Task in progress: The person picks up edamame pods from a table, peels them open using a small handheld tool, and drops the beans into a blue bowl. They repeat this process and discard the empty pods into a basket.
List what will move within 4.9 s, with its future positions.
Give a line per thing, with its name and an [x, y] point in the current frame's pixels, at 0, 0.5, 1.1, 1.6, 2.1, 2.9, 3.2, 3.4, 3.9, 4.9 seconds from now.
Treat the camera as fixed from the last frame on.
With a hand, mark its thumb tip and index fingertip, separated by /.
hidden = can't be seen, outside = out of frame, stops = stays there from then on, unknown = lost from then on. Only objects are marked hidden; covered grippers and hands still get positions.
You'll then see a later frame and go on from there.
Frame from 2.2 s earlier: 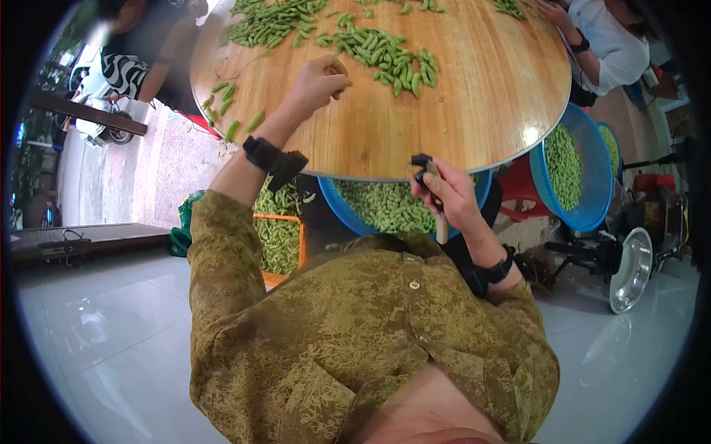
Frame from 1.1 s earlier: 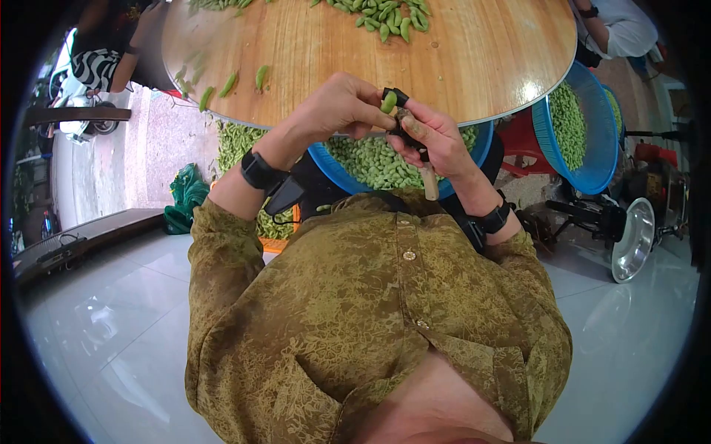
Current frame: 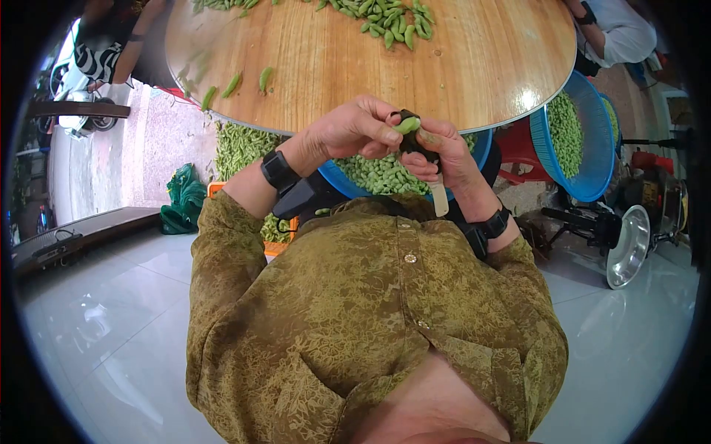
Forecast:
small knife with black-wrapped grip: [433, 164] [432, 160] [417, 132] [418, 158] [447, 155] [434, 149] [434, 149] [440, 154] [441, 133] [445, 138]
green edamame pod: [408, 125] [412, 104] [401, 125] [312, 98] [308, 97] [301, 94] stops
green edamame pod: hidden hidden hidden hidden [389, 42] [413, 98] [411, 100] [413, 110] [420, 118] [271, 68]
left hand: [396, 142]/[389, 141] [402, 115]/[399, 107] [394, 132]/[393, 126] [300, 87]/[296, 88] [389, 44]/[377, 37] [408, 104]/[408, 105] [404, 107]/[402, 107] [404, 110]/[405, 109] [415, 120]/[416, 121] [394, 56]/[392, 56]
right hand: [423, 132]/[396, 123] [424, 115]/[402, 100] [410, 128]/[414, 112] [412, 163]/[421, 156] [432, 140]/[424, 130] [428, 114]/[409, 91] [424, 117]/[409, 94] [430, 124]/[411, 104] [420, 133]/[417, 110] [446, 97]/[427, 85]

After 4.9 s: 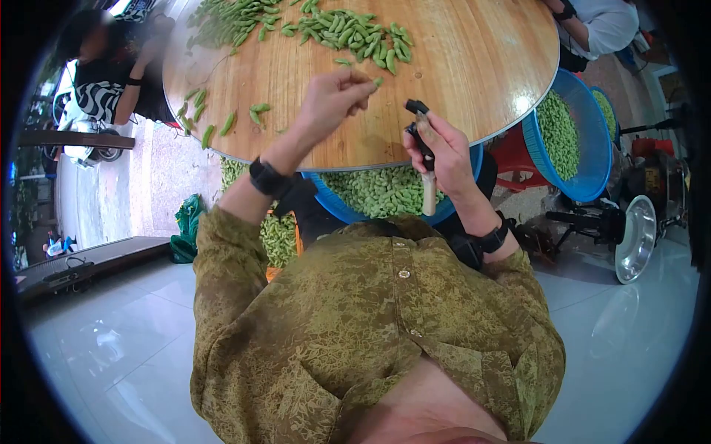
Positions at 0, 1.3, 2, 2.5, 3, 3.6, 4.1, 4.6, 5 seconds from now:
small knife with black-wrapped grip: [427, 162] [422, 180] [430, 186] [440, 188] [438, 184] [428, 184] [420, 178] [420, 181] [430, 170]
green edamame pod: [377, 82] [390, 134] [399, 152] [409, 156] [342, 133] [274, 65] stops
short green edamame pod: hidden [340, 72] [340, 72] [340, 72] [340, 72] [340, 69] [393, 123] [397, 136] [412, 158]
left hand: [372, 87]/[371, 86] [384, 140]/[382, 130] [393, 142]/[402, 146] [398, 151]/[409, 150] [340, 140]/[343, 134] [329, 72]/[329, 65] [384, 127]/[386, 132] [385, 133]/[388, 135] [406, 152]/[408, 155]
right hand: [424, 122]/[406, 112] [410, 140]/[389, 126] [414, 161]/[398, 143] [423, 161]/[407, 147] [424, 152]/[408, 134] [414, 153]/[397, 140] [409, 139]/[392, 123] [407, 149]/[391, 136] [412, 170]/[411, 147]

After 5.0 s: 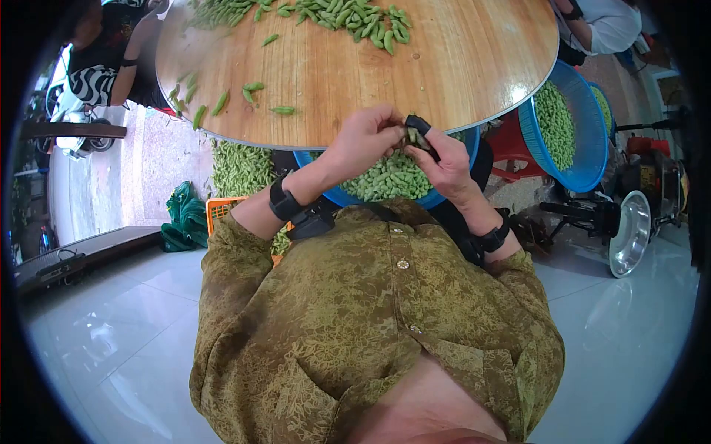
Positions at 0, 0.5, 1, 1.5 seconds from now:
small knife with black-wrapped grip: [428, 149] [424, 170] [442, 163] [416, 169]
short green edamame pod: [410, 135] [409, 119] [340, 103] hidden
left hand: [404, 130]/[405, 134] [361, 109]/[365, 103] [387, 120]/[385, 114] [375, 102]/[377, 95]
right hand: [410, 148]/[409, 124] [413, 174]/[425, 169] [425, 149]/[420, 140] [401, 134]/[381, 131]

